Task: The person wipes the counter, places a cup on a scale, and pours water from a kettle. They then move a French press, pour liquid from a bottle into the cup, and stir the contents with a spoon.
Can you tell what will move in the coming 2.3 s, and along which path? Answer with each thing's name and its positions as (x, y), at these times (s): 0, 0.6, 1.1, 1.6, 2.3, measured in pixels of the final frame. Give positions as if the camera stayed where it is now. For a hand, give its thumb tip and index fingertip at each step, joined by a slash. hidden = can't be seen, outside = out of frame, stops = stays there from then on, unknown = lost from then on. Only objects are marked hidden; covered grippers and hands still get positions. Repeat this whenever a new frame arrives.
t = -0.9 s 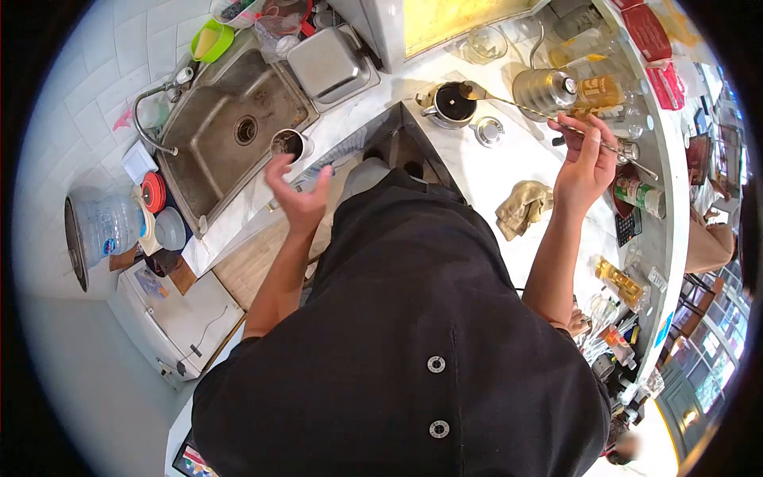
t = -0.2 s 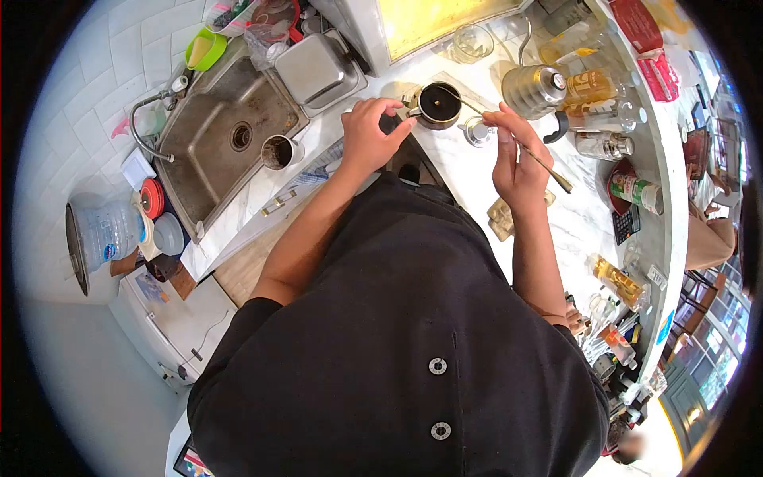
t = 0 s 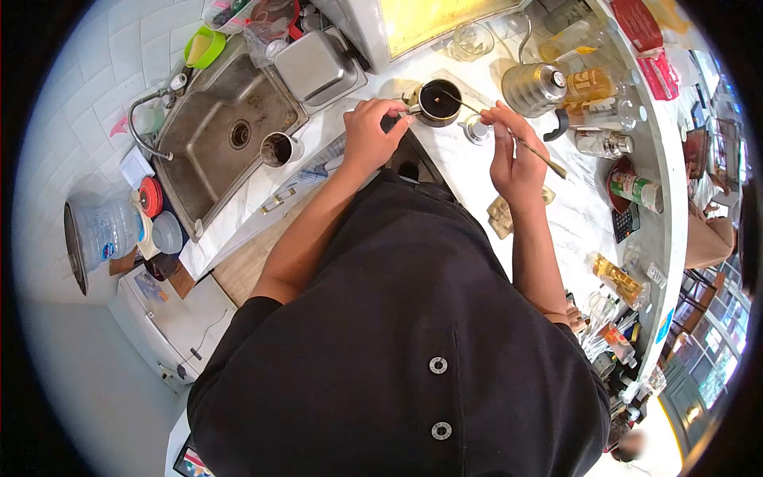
long metal bar spoon: (501, 125) (523, 116) (390, 106) (345, 125) (338, 174)
left hand: (408, 121)/(400, 112) (381, 151)/(376, 137) (290, 188)/(270, 181) (296, 157)/(270, 143) (305, 156)/(232, 157)
right hand: (494, 124)/(492, 114) (567, 127)/(561, 113) (428, 92)/(426, 77) (368, 109)/(366, 95) (389, 182)/(377, 140)

